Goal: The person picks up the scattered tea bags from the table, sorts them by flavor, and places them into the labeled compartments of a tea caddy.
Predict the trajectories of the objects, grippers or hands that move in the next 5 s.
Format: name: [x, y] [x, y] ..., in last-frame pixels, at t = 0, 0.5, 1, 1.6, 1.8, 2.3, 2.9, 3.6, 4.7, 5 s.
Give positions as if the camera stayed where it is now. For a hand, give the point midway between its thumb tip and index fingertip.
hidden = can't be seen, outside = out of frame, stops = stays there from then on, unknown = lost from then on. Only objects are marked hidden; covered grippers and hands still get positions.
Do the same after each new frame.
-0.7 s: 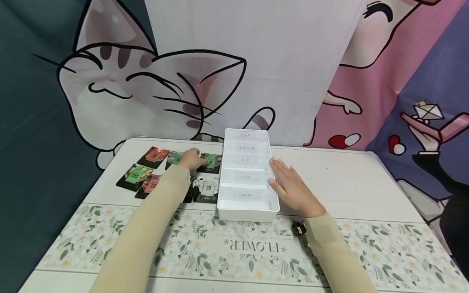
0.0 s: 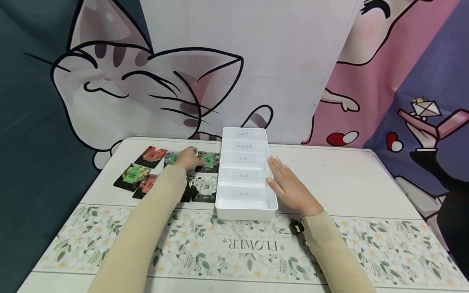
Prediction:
green and black tea bag: [207, 162] [208, 160] [209, 160] [208, 154] [206, 153] [203, 152] [206, 150] [224, 155] [238, 170] [241, 176]
left hand: [199, 156] [200, 153] [201, 151] [198, 148] [196, 148] [192, 145] [196, 144] [212, 151] [229, 159] [233, 163]

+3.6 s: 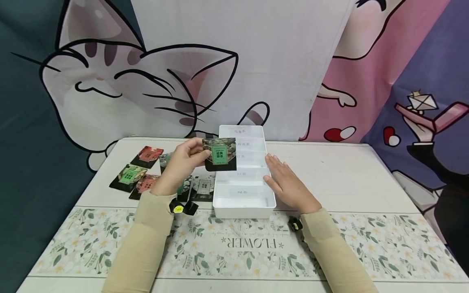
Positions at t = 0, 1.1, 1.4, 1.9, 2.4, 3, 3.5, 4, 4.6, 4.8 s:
green and black tea bag: [220, 154] [235, 168] [238, 174] [239, 179] [238, 185] [236, 189] stops
left hand: [208, 150] [226, 158] [229, 162] [229, 169] [228, 176] [224, 182] [225, 184] [226, 180] [218, 168] [207, 161]

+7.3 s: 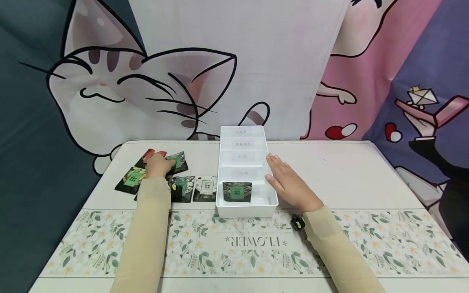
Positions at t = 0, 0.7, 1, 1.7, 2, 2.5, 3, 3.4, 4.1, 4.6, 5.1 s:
green and black tea bag: [176, 163] [179, 162] [181, 161] [184, 154] [191, 154] [199, 153] [204, 152] [208, 152] [215, 155] [219, 162] [223, 167]
left hand: [169, 167] [171, 163] [173, 159] [177, 148] [180, 147] [187, 146] [193, 146] [198, 149] [205, 151] [205, 156] [217, 155]

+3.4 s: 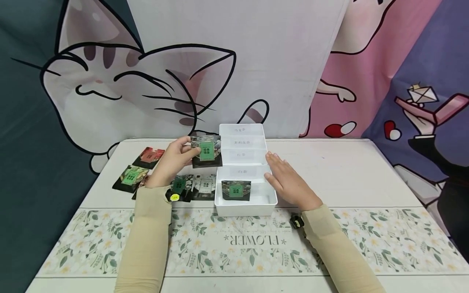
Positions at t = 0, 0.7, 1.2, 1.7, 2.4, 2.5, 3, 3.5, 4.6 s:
green and black tea bag: [207, 151] [214, 154] [218, 161] [222, 166] [231, 171] [232, 174] [233, 177] [231, 180] [232, 189]
left hand: [197, 147] [204, 150] [204, 155] [215, 153] [223, 162] [224, 163] [225, 168] [220, 172] [222, 183]

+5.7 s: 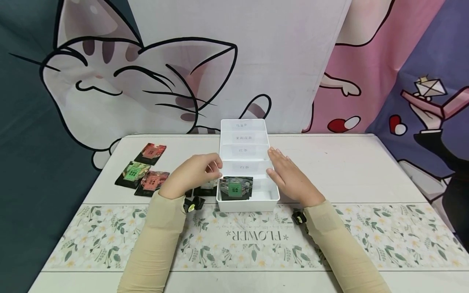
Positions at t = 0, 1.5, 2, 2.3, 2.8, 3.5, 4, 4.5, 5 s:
left hand: [219, 173] [208, 171] [210, 174] [211, 175] [210, 174] [206, 169] [207, 168] [197, 175] [196, 177]

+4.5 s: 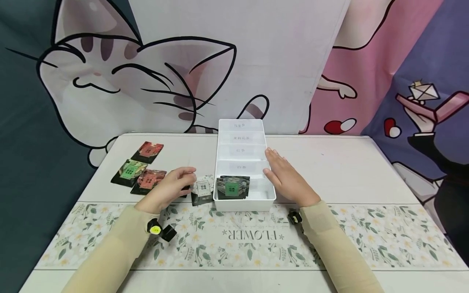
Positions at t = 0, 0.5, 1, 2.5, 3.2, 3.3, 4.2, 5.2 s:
white and black tea bag: [202, 190] [203, 190] [204, 188] [204, 185] [200, 176] [200, 173] [201, 161] [207, 152]
left hand: [194, 174] [193, 176] [192, 172] [196, 176] [192, 165] [192, 162] [192, 150] [199, 140]

